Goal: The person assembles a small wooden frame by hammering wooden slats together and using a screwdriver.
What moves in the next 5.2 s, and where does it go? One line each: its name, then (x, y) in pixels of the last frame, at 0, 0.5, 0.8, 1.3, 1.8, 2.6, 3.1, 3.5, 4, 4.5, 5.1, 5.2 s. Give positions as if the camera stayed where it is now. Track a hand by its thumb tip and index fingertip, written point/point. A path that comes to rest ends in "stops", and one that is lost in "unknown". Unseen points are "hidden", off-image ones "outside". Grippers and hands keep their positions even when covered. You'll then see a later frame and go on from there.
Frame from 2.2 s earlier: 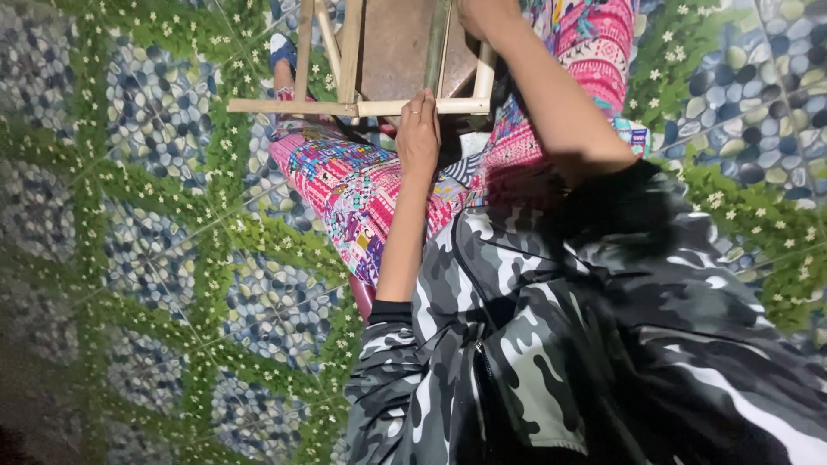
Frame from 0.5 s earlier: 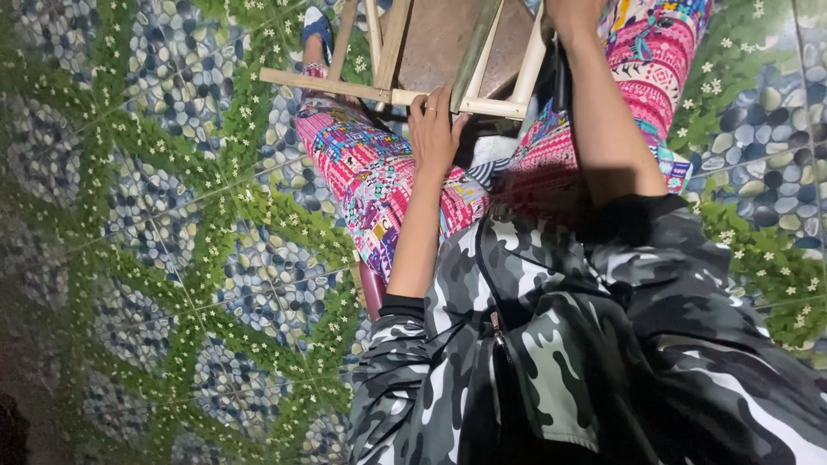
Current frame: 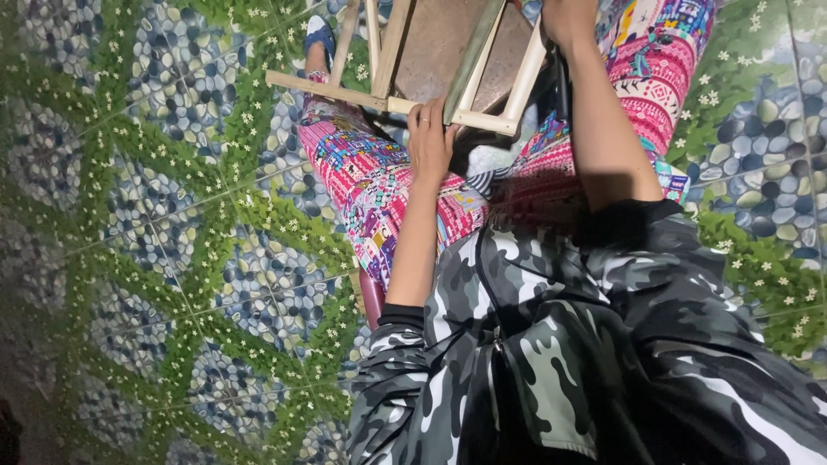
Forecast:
small wooden frame: (420, 54) (420, 57) (414, 59) (416, 59) (411, 57) (408, 59) (406, 60) (407, 61) (406, 58) stops
green bamboo slat: (473, 58) (463, 66) (453, 71) (441, 72) (437, 72) (439, 75) (440, 77) (437, 79) (444, 72) stops
claw hammer: hidden (553, 60) (553, 64) (544, 67) (540, 65) (535, 63) (534, 63) (533, 63) (533, 62) (536, 57) (513, 58) (507, 64)
left hand: (458, 127)/(444, 98) (434, 141)/(401, 105) (428, 126)/(400, 106) (414, 109)/(400, 115) (368, 110)/(415, 117) (382, 111)/(406, 111) (388, 112)/(412, 112) (385, 117)/(396, 112) (398, 109)/(396, 114) stops

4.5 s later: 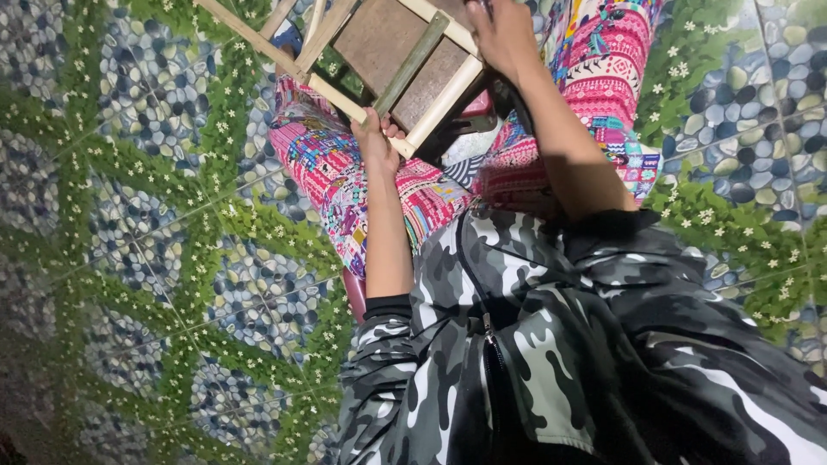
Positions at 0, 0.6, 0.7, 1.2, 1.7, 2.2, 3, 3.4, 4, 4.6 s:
small wooden frame: (368, 57) (368, 57) (365, 54) (363, 59) (366, 56) (358, 60) (327, 59) (350, 89) (356, 96) (346, 85)
green bamboo slat: (411, 66) (411, 66) (408, 67) (403, 69) (406, 70) (375, 72) (366, 83) (379, 105) (391, 109) (378, 105)
claw hammer: (499, 45) (474, 48) (470, 55) (459, 53) (464, 48) (512, 46) (472, 60) hidden hidden hidden
left hand: (370, 106)/(368, 114) (368, 106)/(367, 114) (366, 104)/(364, 110) (364, 106)/(361, 111) (367, 107)/(368, 115) (334, 115)/(340, 123) (306, 126)/(310, 120) (306, 146)/(309, 133) (320, 174)/(307, 130) (298, 161)/(304, 132)
right hand: (470, 6)/(470, 9) (458, 17)/outside (448, 28)/(451, 7) (443, 41)/(456, 37) (445, 37)/(451, 65) outside/(499, 8) outside/(448, 14) (432, 26)/(431, 13) (447, 16)/(450, 35) (439, 17)/(435, 5)

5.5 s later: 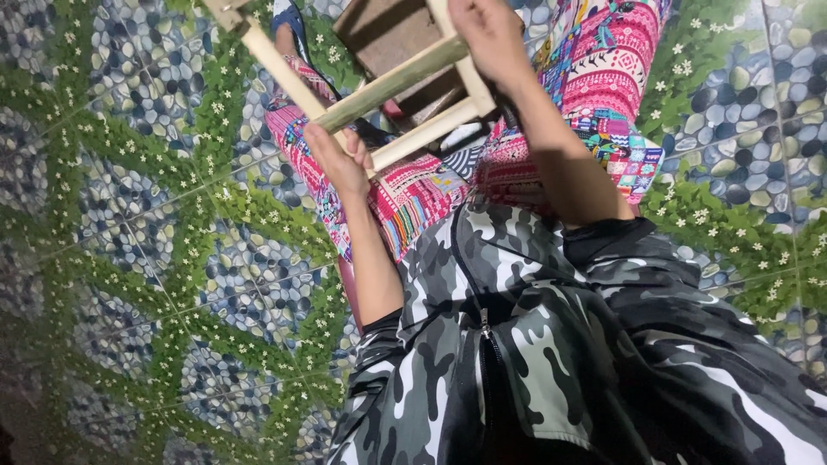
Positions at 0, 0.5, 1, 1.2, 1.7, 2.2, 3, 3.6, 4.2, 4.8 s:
small wooden frame: (355, 58) (273, 69) (376, 41) (383, 31) (397, 37) (407, 32) (421, 25) stops
green bamboo slat: (390, 84) (322, 97) (402, 51) (409, 49) (423, 46) (436, 38) (457, 33) (452, 37) stops
claw hammer: hidden (474, 36) (482, 27) (485, 22) (466, 37) (472, 38) (481, 40) (476, 42) (472, 45) (467, 49)
left hand: (312, 126)/(327, 125) (272, 152)/(290, 145) (336, 88)/(352, 90) (349, 81)/(367, 85) (368, 86)/(370, 87) (386, 81)/(398, 87) (419, 85)/(423, 104) (412, 92)/(413, 104) stops
right hand: (456, 7)/(453, 18) (472, 55)/(476, 35) unknown

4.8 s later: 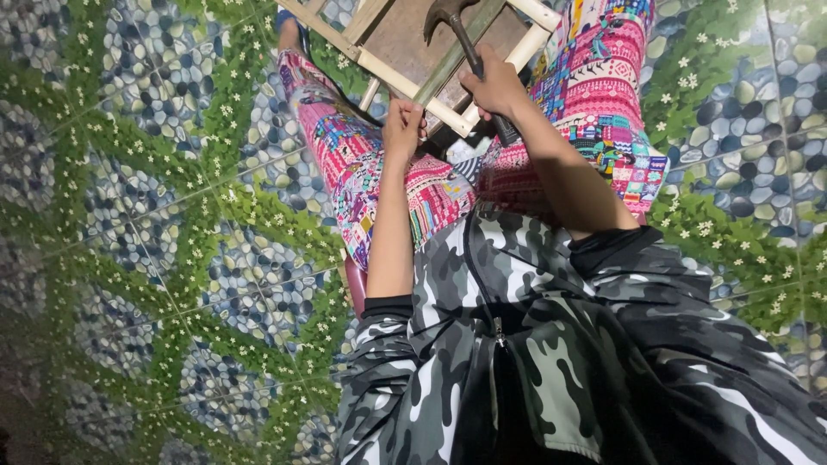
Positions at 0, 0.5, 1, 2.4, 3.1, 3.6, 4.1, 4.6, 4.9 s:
green bamboo slat: (459, 52) (455, 59) (469, 48) (467, 52) (468, 50) (468, 49) (471, 45) (459, 63) (450, 66)
claw hammer: (474, 62) (474, 69) (469, 69) (472, 56) (468, 69) (464, 73) (468, 73) (423, 85) (422, 86)
brown-topped low stool: (437, 39) (437, 39) (437, 39) (437, 39) (437, 39) (437, 39) (437, 39) (448, 50) (438, 57)
left hand: (419, 105)/(417, 111) (418, 108)/(411, 104) (421, 112)/(420, 101) (426, 114)/(420, 99) (420, 114)/(420, 98) (423, 114)/(419, 98) (433, 102)/(395, 88) (402, 102)/(387, 94) (407, 101)/(383, 92)
right hand: (459, 73)/(470, 69) (457, 75)/(468, 61) (464, 84)/(471, 71) (466, 72)/(467, 70) (462, 81)/(465, 76) (453, 92)/(461, 78) outside (533, 11)/(537, 20) outside

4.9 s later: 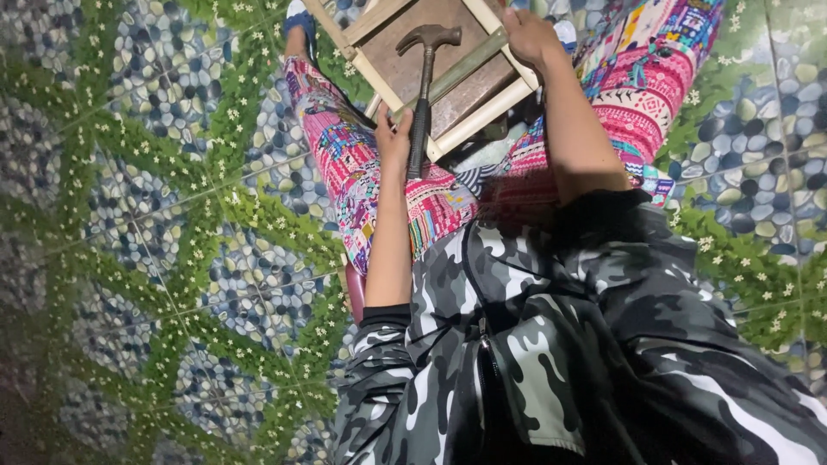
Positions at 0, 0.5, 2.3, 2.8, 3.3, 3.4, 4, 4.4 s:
green bamboo slat: (452, 76) (452, 92) stops
pale split bamboo slat: hidden hidden hidden hidden (414, 66) (384, 94) (334, 128) (328, 160)
left hand: (408, 108)/(386, 100) (418, 118)/(384, 102) (418, 121)/(386, 110) (418, 118)/(382, 107) (389, 128)/(345, 66) (368, 132)/(333, 78) (351, 133)/(343, 103) (265, 145)/(286, 104)

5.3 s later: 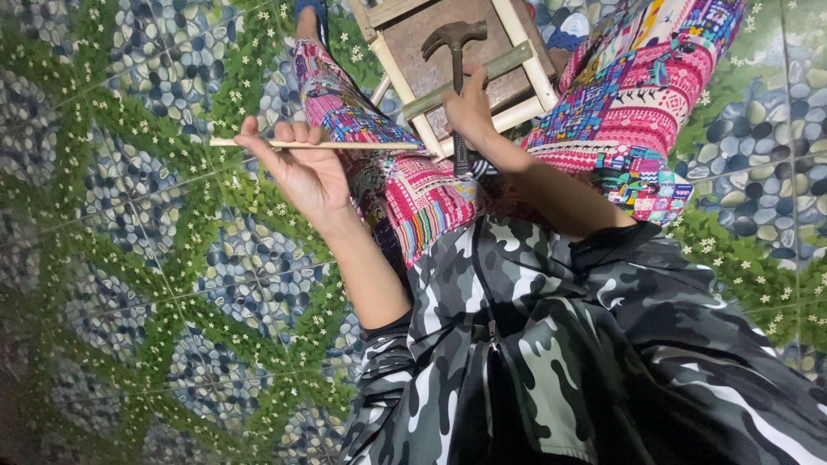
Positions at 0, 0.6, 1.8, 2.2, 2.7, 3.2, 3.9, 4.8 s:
claw hammer: (459, 90) (446, 80) (455, 155) (453, 153) (476, 127) (476, 136) (476, 146) (464, 164)
pale split bamboo slat: (317, 146) (315, 150) (247, 183) (271, 188) (283, 180) (322, 187) (373, 195) (370, 206)
left hand: (243, 142)/(253, 124) (244, 144)/(245, 105) (155, 206)/(205, 209) (202, 224)/(210, 207) (211, 214)/(220, 197) (288, 161)/(281, 177) (415, 189)/(384, 214) (437, 211)/(405, 207)
right hand: (451, 97)/(459, 72) (432, 80)/(431, 65) (446, 170)/(440, 154) (448, 169)/(443, 147) (468, 141)/(463, 126) (466, 151)/(465, 136) (469, 159)/(452, 132) (455, 182)/(451, 167)

